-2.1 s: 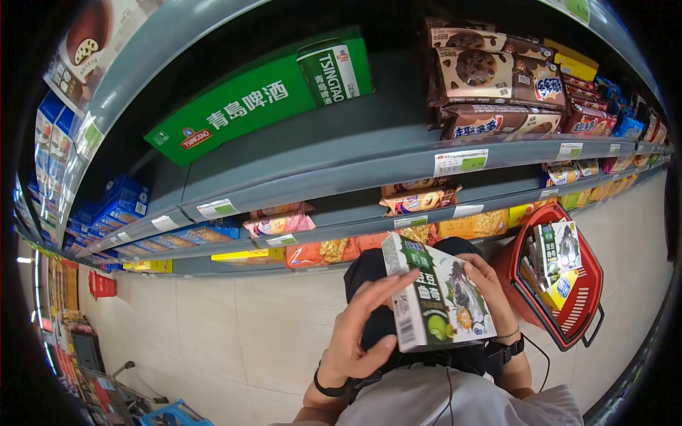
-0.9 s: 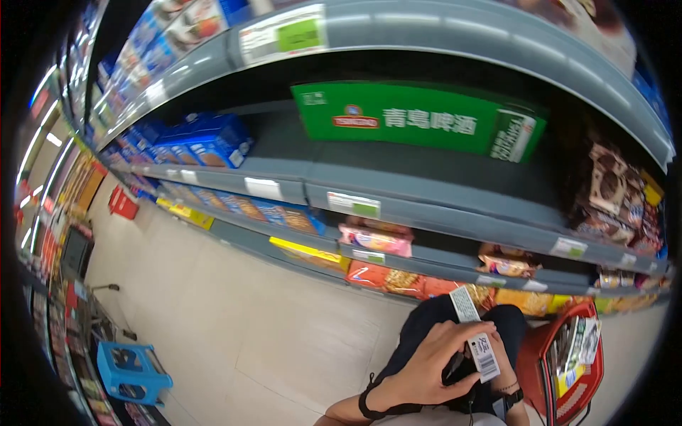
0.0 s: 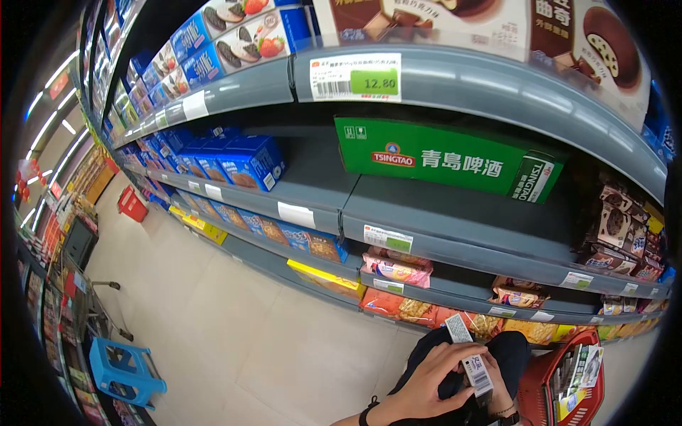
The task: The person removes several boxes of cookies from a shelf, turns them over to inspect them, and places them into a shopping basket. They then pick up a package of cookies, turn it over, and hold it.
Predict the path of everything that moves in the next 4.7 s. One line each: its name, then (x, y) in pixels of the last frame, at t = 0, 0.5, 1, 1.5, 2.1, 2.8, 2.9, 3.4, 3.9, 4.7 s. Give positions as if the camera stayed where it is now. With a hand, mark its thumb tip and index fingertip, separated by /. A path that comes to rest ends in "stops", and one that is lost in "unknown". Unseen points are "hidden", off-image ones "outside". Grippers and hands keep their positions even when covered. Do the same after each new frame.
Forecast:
green and white cookie box: (469, 355) (485, 364) (529, 358) (529, 356) (517, 352) (520, 359) (527, 356) (483, 261) (409, 161) (405, 152)
left hand: (470, 388)/(483, 346) (480, 394)/(494, 356) (484, 364)/(480, 329) (484, 341)/(489, 324) (465, 340)/(473, 321) (470, 348)/(480, 326) (484, 364)/(487, 323) (416, 275)/(402, 229) (355, 170)/(347, 143) (357, 189)/(342, 162)
right hand: (480, 351)/(473, 354) (496, 359)/(493, 357) (569, 350)/(576, 334) (570, 357)/(568, 336) (559, 349)/(552, 335) (565, 359)/(556, 338) (570, 367)/(564, 334) (540, 292)/(554, 240) (460, 188)/(470, 158) (502, 210)/(512, 195)

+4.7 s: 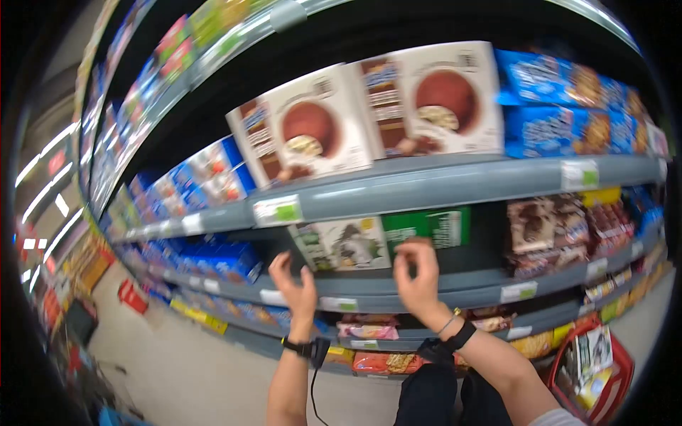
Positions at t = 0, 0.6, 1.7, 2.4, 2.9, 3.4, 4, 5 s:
green and white cookie box: (591, 353) (591, 353) (587, 347) (516, 358) (435, 354) (339, 258) (339, 252) (338, 251)
left hand: (307, 272)/(292, 256) (568, 381)/(572, 361) (558, 352)/(559, 337) (465, 357)/(464, 351) (347, 378)/(369, 360) (306, 285)/(290, 264) (325, 280)/(297, 260) (568, 368)/(571, 347)
right hand: (402, 263)/(404, 251) (590, 384)/(599, 378) (599, 362)/(600, 354) (563, 350)/(543, 355) (487, 368)/(505, 317) (381, 274)/(387, 240) (387, 269)/(388, 245) (580, 382)/(588, 381)

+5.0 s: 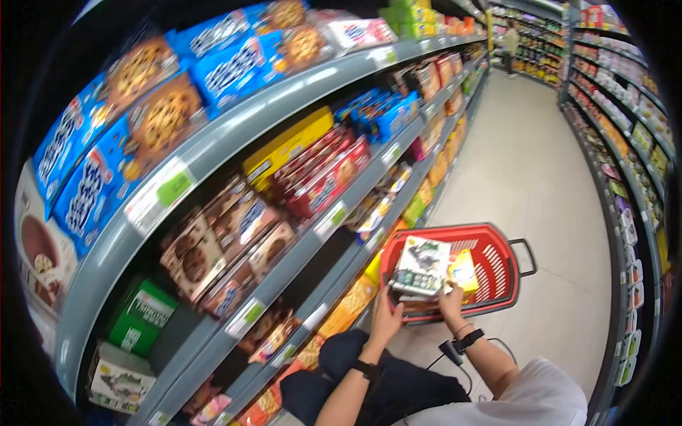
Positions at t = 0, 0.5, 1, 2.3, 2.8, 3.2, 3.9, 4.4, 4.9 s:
green and white cookie box: (421, 266) (412, 273) (354, 341) (309, 365) (270, 398) (267, 395) (271, 404) outside (114, 406)
left hand: (401, 305)/(385, 287) (401, 302)/(377, 290) (309, 369)/(305, 359) (254, 412)/(254, 403) outside/(233, 412) outside/(228, 413) (256, 415)/(260, 404) outside outside/(107, 421)
right hand: (436, 293)/(445, 284) (421, 304)/(422, 297) (388, 312)/(371, 305) (336, 327)/(314, 337) (279, 392)/(269, 361) (295, 403)/(278, 359) outside/(249, 396) outside/(222, 398) (137, 392)/(116, 377)

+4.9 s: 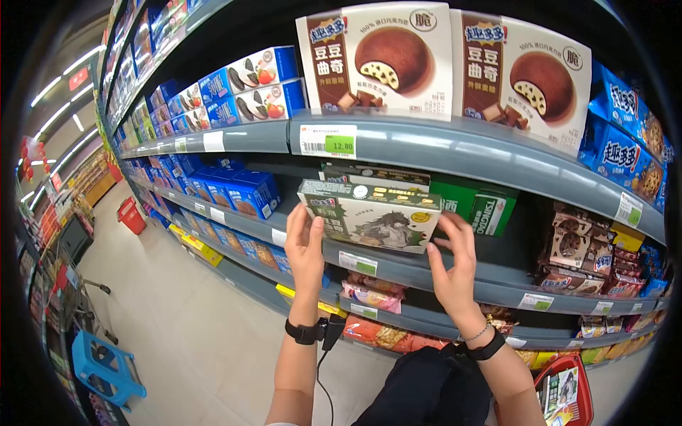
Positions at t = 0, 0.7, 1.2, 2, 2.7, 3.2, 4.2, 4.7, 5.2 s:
green and white cookie box: (561, 391) (561, 391) (561, 391) (561, 391) (555, 389) (544, 378) (486, 260) (479, 218) (474, 219)
left hand: (320, 220)/(310, 202) (341, 206)/(336, 202) (335, 206)/(331, 209) unknown
right hand: (433, 247)/(440, 218) (398, 251)/(427, 216) (398, 251)/(429, 215) unknown

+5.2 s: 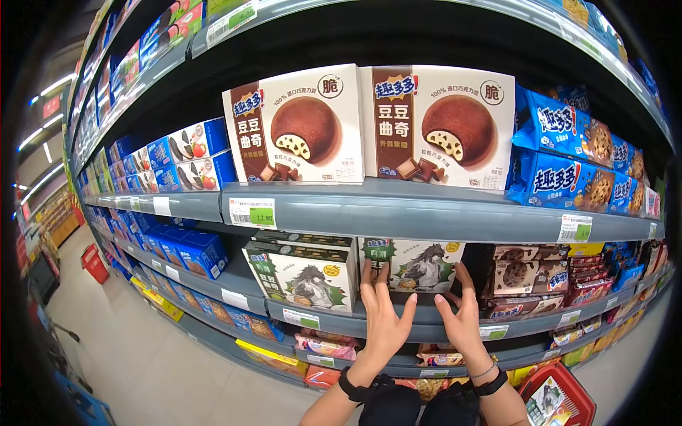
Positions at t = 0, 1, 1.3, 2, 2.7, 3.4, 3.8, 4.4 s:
green and white cookie box: (547, 400) (544, 402) (538, 403) (516, 393) (428, 400) (423, 393) (428, 375) (422, 288)
left hand: (414, 295)/(385, 265) (524, 421)/(532, 405) outside/(522, 420) (505, 406)/(502, 389) (413, 399)/(412, 373) (397, 387)/(405, 378) (382, 371)/(370, 349) (370, 319)/(346, 293)
right hand: (439, 299)/(458, 266) (541, 424)/(551, 421) (533, 421)/(541, 423) (561, 402)/(553, 384) (451, 394)/(450, 378) outside/(457, 386) (471, 407)/(486, 370) (463, 315)/(474, 290)

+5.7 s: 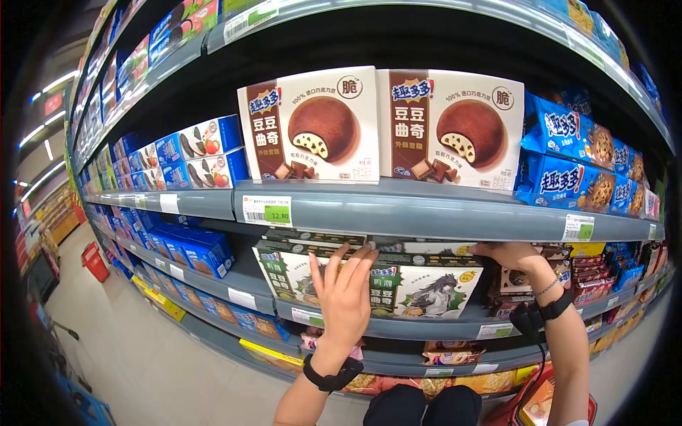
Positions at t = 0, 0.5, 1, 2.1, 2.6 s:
brown chocolate cookie package: (530, 277) (530, 277) (531, 272) (541, 329) (512, 402)
left hand: (364, 272)/(373, 253) (366, 275)/(374, 254) outside (497, 366)/(506, 367) (512, 413)/(513, 397)
right hand: (471, 249)/(478, 236) (483, 251)/(477, 240) (545, 267)/(542, 249) (594, 298)/(591, 303) (557, 378)/(543, 363)

